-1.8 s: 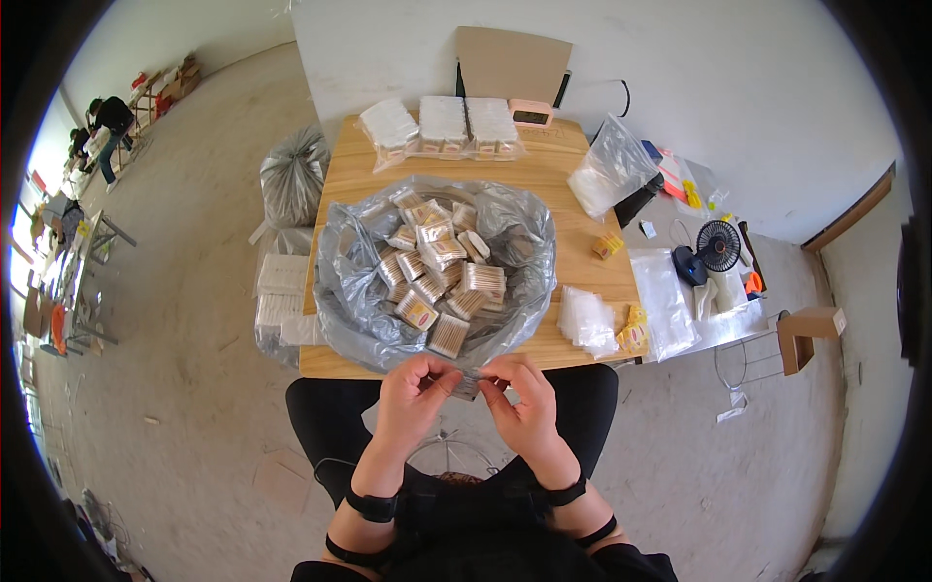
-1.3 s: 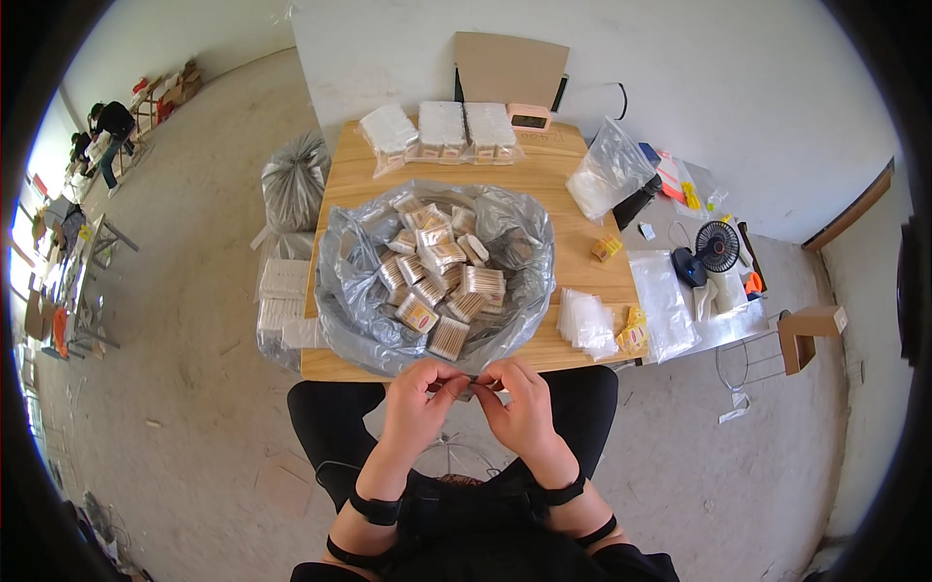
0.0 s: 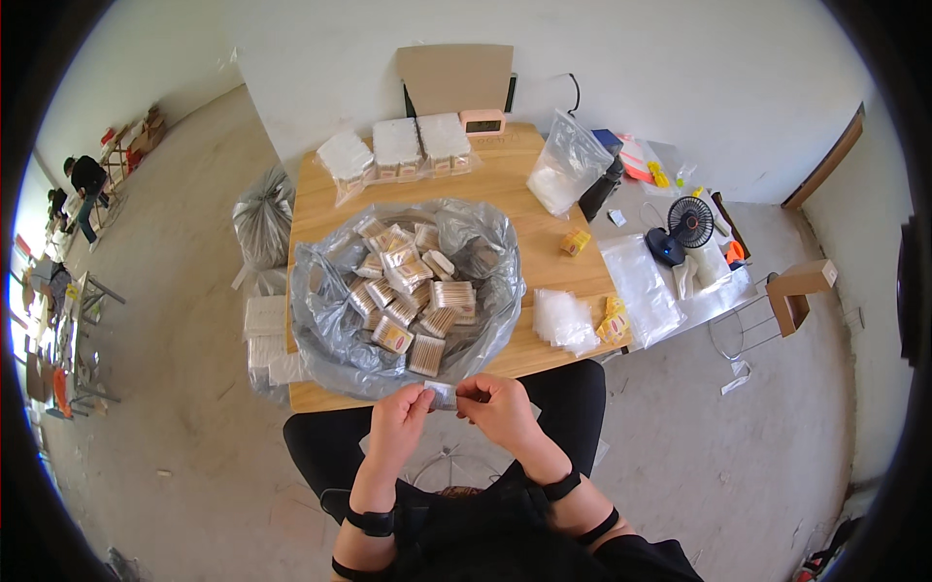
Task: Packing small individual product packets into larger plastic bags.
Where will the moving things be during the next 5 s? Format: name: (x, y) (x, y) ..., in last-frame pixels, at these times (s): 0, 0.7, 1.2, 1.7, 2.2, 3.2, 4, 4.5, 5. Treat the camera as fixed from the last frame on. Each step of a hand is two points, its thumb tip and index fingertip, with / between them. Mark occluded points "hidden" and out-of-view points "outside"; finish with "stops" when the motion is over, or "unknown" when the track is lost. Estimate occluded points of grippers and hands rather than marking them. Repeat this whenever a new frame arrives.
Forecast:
small foil wipe sachet: (440, 394) (452, 390) (420, 358) (397, 333) (343, 319) (334, 324) (339, 328) (450, 350) (476, 311)
small white wipe: hidden hidden (483, 365) (464, 381) (406, 461) (403, 452) (424, 422) (456, 358) (511, 423)
left hand: (431, 392)/(426, 400) (448, 385)/(450, 376) (412, 355)/(416, 349) (394, 339)/(395, 330) (335, 325)/(334, 316) (330, 329)/(326, 321) (335, 332)/(334, 325) (453, 368)/(454, 363) (492, 421)/(494, 414)
right hand: (458, 399)/(457, 391) (465, 391)/(464, 387) (491, 362)/(490, 360) (464, 387)/(460, 379) (422, 468)/(401, 459) (410, 462)/(407, 451) (428, 425)/(427, 423) (471, 353)/(454, 350) (501, 302)/(480, 303)

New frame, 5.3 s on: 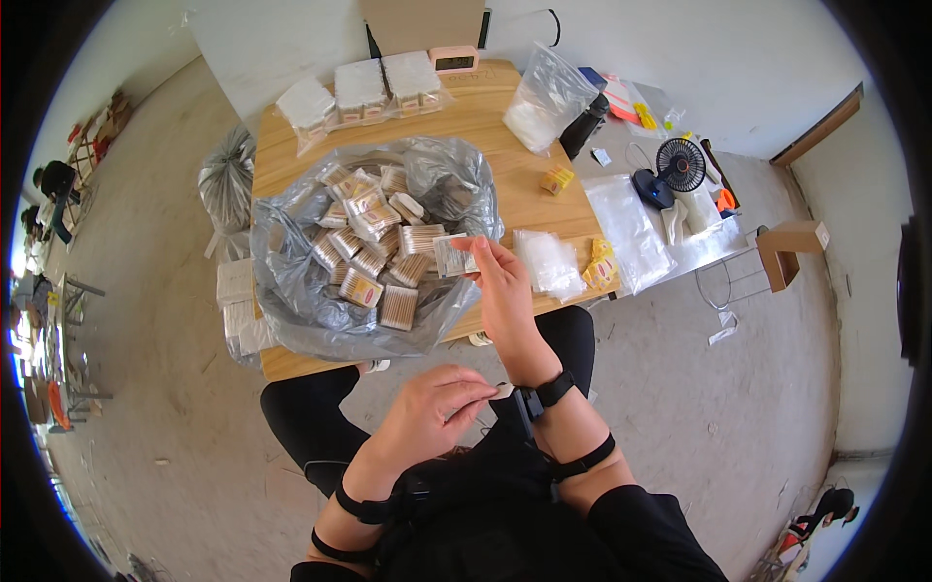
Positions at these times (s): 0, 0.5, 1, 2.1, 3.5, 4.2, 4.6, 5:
small foil wipe sachet: (453, 256) (458, 254) (462, 255) (471, 262) hidden hidden hidden hidden
small white wipe: (501, 391) (499, 391) (497, 392) (447, 360) (391, 151) (465, 146) (357, 127) (292, 166)
left hand: (483, 405)/(493, 388) (490, 410)/(499, 385) (492, 411)/(492, 389) (437, 381)/(439, 368) unknown
right hand: (484, 237)/(458, 244) (486, 234)/(462, 241) (487, 236)/(464, 243) (495, 244)/(474, 248) (485, 267)/(465, 274) stops

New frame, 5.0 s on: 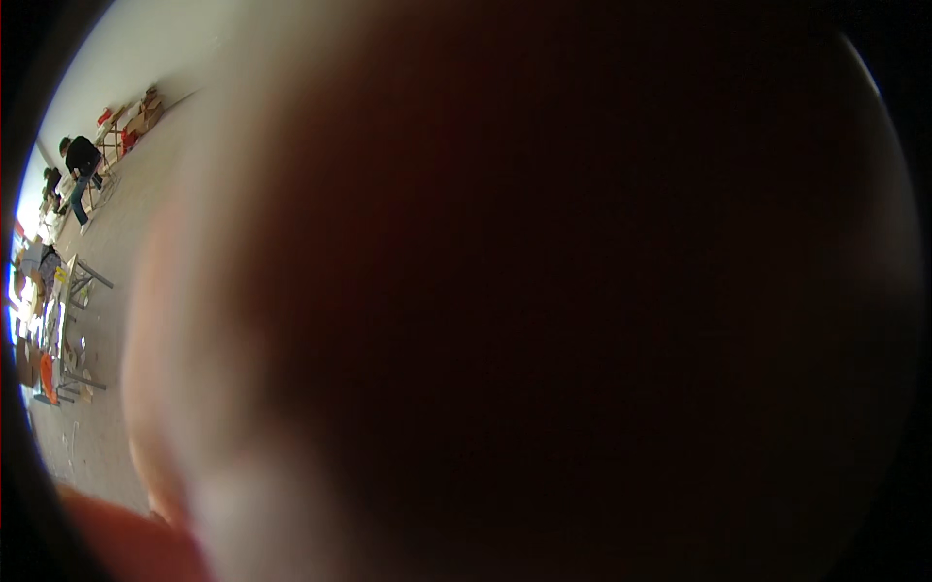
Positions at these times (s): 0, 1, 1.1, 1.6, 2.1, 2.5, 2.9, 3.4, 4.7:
small white wipe: (466, 262) (408, 307) (395, 325) (421, 262) (517, 460) (825, 368) (884, 322) (870, 335) hidden
left hand: (136, 246)/(219, 301) (148, 365)/(219, 571) (106, 402)/(177, 564) (160, 445)/(144, 443) (105, 531)/outside (347, 461)/(462, 487) (463, 437)/(554, 440) (553, 435)/(624, 424) (768, 434)/(794, 405)
right hand: (505, 328)/(486, 332) (504, 328)/(485, 333) (503, 328)/(485, 333) (501, 328)/(483, 334) (498, 332)/(480, 336) (507, 330)/(491, 333) (508, 332)/(492, 339) (494, 345)/(487, 338) (515, 336)/(511, 333)

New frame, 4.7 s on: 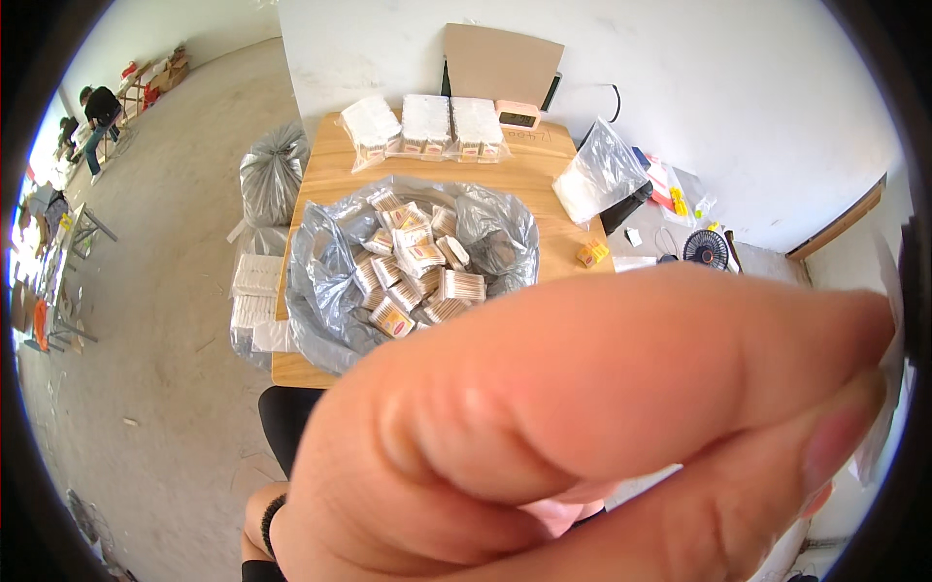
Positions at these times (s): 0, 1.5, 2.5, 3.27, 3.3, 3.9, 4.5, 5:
small foil wipe sachet: hidden (443, 384) (440, 404) (431, 398) (431, 398) (417, 405) (408, 391) (410, 392)
small white wipe: (884, 371) (407, 371) (428, 388) (434, 380) (432, 379) (426, 406) (422, 390) (426, 388)
left hand: (687, 412)/(720, 394) (389, 378)/(396, 372) (412, 398)/(419, 385) (427, 406)/(428, 363) (425, 405)/(429, 363) (418, 425)/(429, 374) (426, 409)/(408, 369) (420, 409)/(414, 369)
right hand: (489, 343)/(484, 340) (451, 382)/(458, 365) (434, 396)/(436, 386) (448, 381)/(443, 379) (448, 382)/(443, 380) (440, 402)/(433, 400) (436, 387)/(434, 383) (430, 391)/(434, 382)

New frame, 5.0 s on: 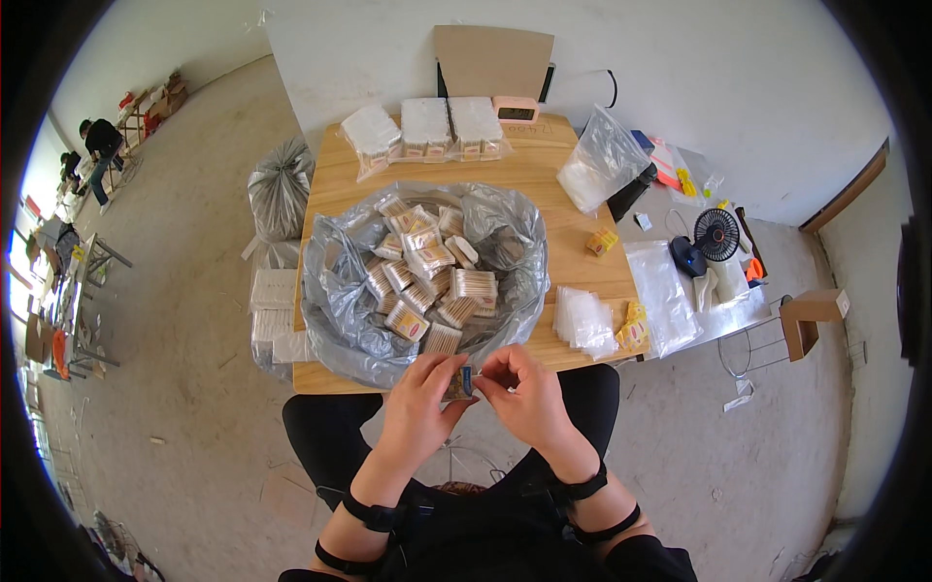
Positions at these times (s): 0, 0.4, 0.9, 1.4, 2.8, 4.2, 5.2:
left hand: (469, 400)/(465, 359) (466, 401)/(467, 358) (469, 404)/(473, 359) (444, 380)/(447, 379) (453, 380)/(450, 376) (462, 377)/(462, 373) (442, 362)/(439, 353)
right hand: (481, 381)/(485, 372) (481, 381)/(486, 369) (474, 388)/(472, 369) (472, 395)/(472, 381) (473, 382)/(476, 369) (483, 380)/(487, 375) (656, 262)/(650, 264)

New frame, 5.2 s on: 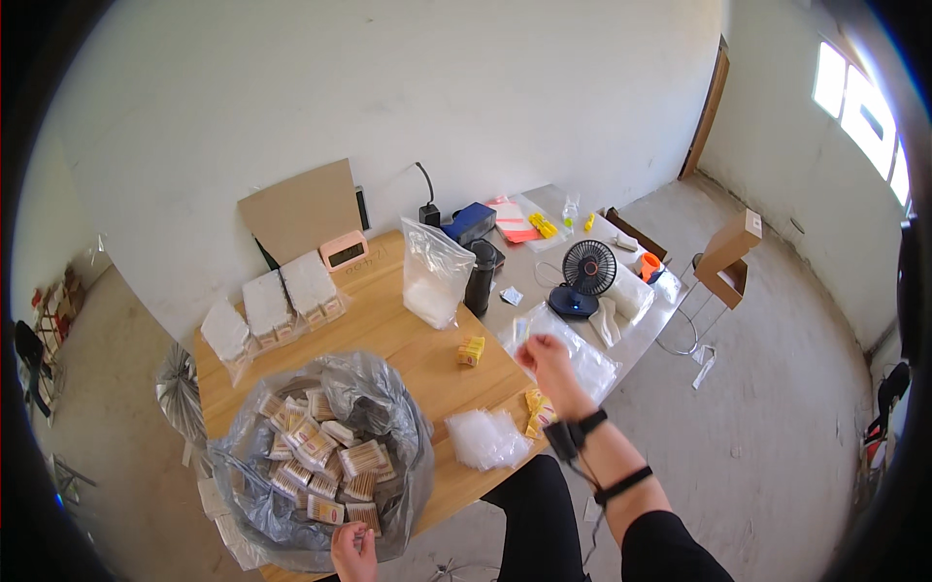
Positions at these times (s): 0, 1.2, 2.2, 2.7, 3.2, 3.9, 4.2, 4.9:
basin lined with a gray plastic bag, holding swab packets: (320, 458) (322, 474) (327, 480) stops
small clear packet of cotton swabs: (363, 518) (363, 518) (376, 521) (363, 527) (370, 542) (372, 529) (372, 536) (353, 525)
left hand: (368, 534)/(362, 526) (356, 534)/(338, 526) (344, 538)/(325, 525) (356, 530)/(360, 533) (372, 532)/(371, 536) (371, 538)/(368, 541) (376, 539)/(367, 541) (360, 528)/(348, 525)
right hand: (526, 341)/(522, 345) (405, 520)/(404, 504) (384, 522)/(378, 499) (382, 514)/(376, 496) (378, 538)/(366, 529) (387, 521)/(380, 513) (382, 522)/(377, 518) (366, 518)/(360, 505)

